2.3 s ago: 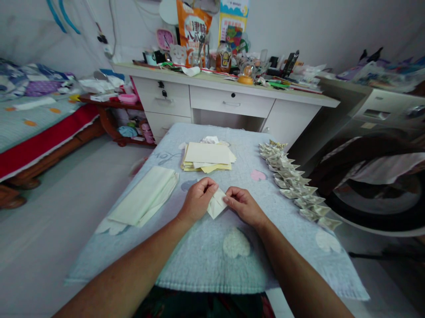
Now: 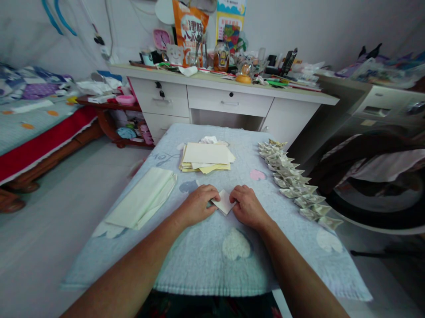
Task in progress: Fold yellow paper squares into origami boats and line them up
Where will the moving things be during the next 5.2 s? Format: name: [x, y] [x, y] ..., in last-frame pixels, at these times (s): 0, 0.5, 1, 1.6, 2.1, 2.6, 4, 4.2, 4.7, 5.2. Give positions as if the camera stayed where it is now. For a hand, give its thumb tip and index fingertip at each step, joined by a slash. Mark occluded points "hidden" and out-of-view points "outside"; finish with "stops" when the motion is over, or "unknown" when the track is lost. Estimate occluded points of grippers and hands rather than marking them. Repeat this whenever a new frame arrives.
left hand: [214, 207]/[220, 204] [218, 213]/[225, 204] [221, 205]/[224, 205] [219, 204]/[220, 206] [218, 203]/[217, 204] [217, 200]/[215, 203] [215, 198]/[213, 202] stops
right hand: [239, 206]/[231, 204] [233, 214]/[225, 203] [225, 216]/[222, 203] [227, 204]/[224, 204] [232, 202]/[232, 203] [231, 198]/[232, 201] stops

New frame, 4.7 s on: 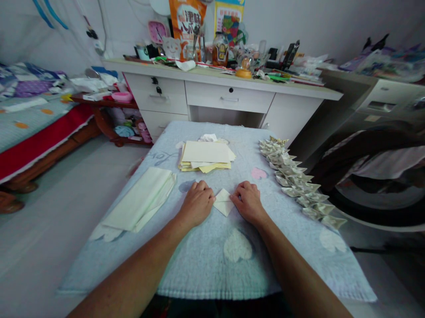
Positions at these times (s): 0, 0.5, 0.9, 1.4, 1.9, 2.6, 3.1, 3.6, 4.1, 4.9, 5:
left hand: [214, 197]/[213, 202] [214, 197]/[212, 201] [213, 198]/[211, 201] [209, 196]/[212, 194] [217, 196]/[227, 194] [216, 198]/[227, 195] [213, 196]/[214, 194] [214, 198]/[211, 201] [213, 200]/[209, 198] stops
right hand: [232, 195]/[234, 200] [231, 195]/[235, 199] [231, 194]/[235, 199] [231, 195]/[234, 199] [231, 195]/[234, 199] [239, 190]/[238, 189] [224, 199]/[224, 200] [224, 199]/[225, 199] [222, 198]/[225, 199] [222, 197]/[228, 190] [222, 197]/[228, 190]

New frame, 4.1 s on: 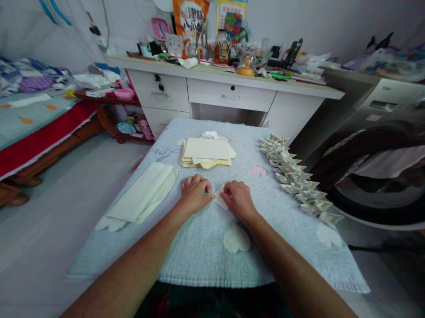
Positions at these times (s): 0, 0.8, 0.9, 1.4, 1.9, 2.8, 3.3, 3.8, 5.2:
folded pale yellow origami paper: [221, 198] [222, 197] [222, 197] [224, 197] [224, 197] [226, 180] [230, 183] [227, 187] [225, 194]
left hand: [213, 195]/[209, 193] [216, 194]/[212, 193] [218, 194]/[212, 192] [217, 195]/[213, 192] [218, 195]/[219, 188] [217, 179]/[214, 179] [225, 189]/[222, 184] [219, 181]/[221, 186] [220, 199]/[220, 203]
right hand: [222, 194]/[225, 194] [222, 193]/[228, 186] [222, 193]/[228, 186] [231, 194]/[238, 182] [234, 194]/[235, 187] [228, 189]/[232, 177] [230, 188]/[228, 182] [226, 192]/[225, 191] [233, 200]/[232, 200]

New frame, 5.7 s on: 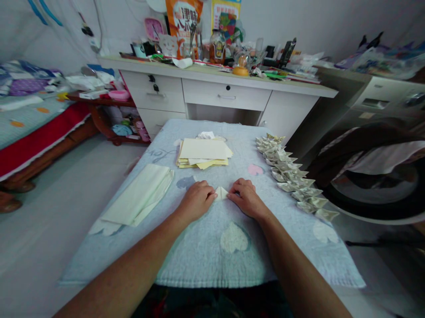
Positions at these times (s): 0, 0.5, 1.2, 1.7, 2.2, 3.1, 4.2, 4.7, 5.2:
left hand: [216, 195]/[213, 200] [215, 195]/[211, 200] [217, 197]/[224, 197] [218, 199]/[222, 197] [218, 199]/[222, 197] [220, 197]/[222, 192] [214, 199]/[210, 191] [209, 200]/[211, 193] [204, 201]/[211, 192]
right hand: [228, 195]/[229, 197] [227, 194]/[230, 196] [227, 194]/[230, 197] [232, 194]/[233, 195] [234, 189]/[233, 188] [222, 194]/[231, 187] [224, 195]/[232, 186] [232, 194]/[235, 185] [235, 190]/[234, 183]

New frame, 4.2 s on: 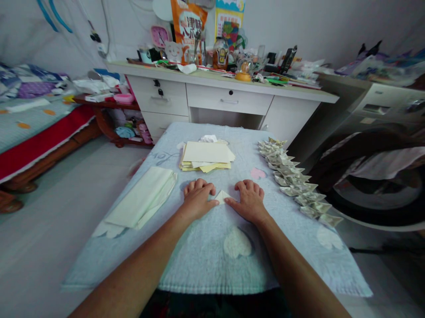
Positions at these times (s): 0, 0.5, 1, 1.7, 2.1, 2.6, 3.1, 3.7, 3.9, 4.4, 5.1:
folded pale yellow origami paper: [222, 198] [223, 198] [223, 198] [224, 196] [224, 188] [228, 192] [226, 192] [226, 192] [226, 192] [227, 192] [226, 195]
left hand: [217, 202]/[213, 195] [212, 204]/[214, 196] [207, 205]/[214, 195] [217, 200]/[216, 198] [216, 192]/[216, 192] [223, 198]/[229, 188] [224, 200]/[225, 188] [226, 200]/[225, 187] [226, 200]/[225, 187] [226, 200]/[225, 187] [224, 196]/[225, 187]
right hand: [227, 199]/[235, 190] [235, 198]/[238, 189] [238, 194]/[237, 187] [226, 203]/[225, 187] [227, 196]/[227, 187] [225, 195]/[227, 193] [224, 199]/[227, 193] [225, 197]/[227, 195] [225, 197]/[227, 195] [227, 197]/[229, 197] [231, 196]/[232, 194]

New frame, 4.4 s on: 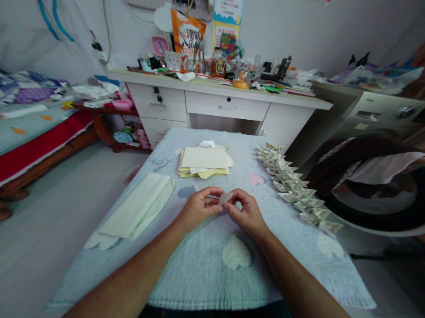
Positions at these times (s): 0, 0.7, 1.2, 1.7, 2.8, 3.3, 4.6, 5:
left hand: [225, 208]/[223, 194] [223, 204]/[223, 193] [217, 197]/[220, 187] [223, 209]/[220, 186] [224, 206]/[222, 194] [220, 199]/[219, 190] [219, 198]/[218, 186] [217, 196]/[220, 190]
right hand: [225, 205]/[228, 204] [229, 203]/[231, 201] [230, 207]/[219, 199] [229, 199]/[228, 197] [230, 198]/[230, 199] [230, 198]/[229, 195] [233, 198]/[232, 197] [230, 200]/[229, 188]

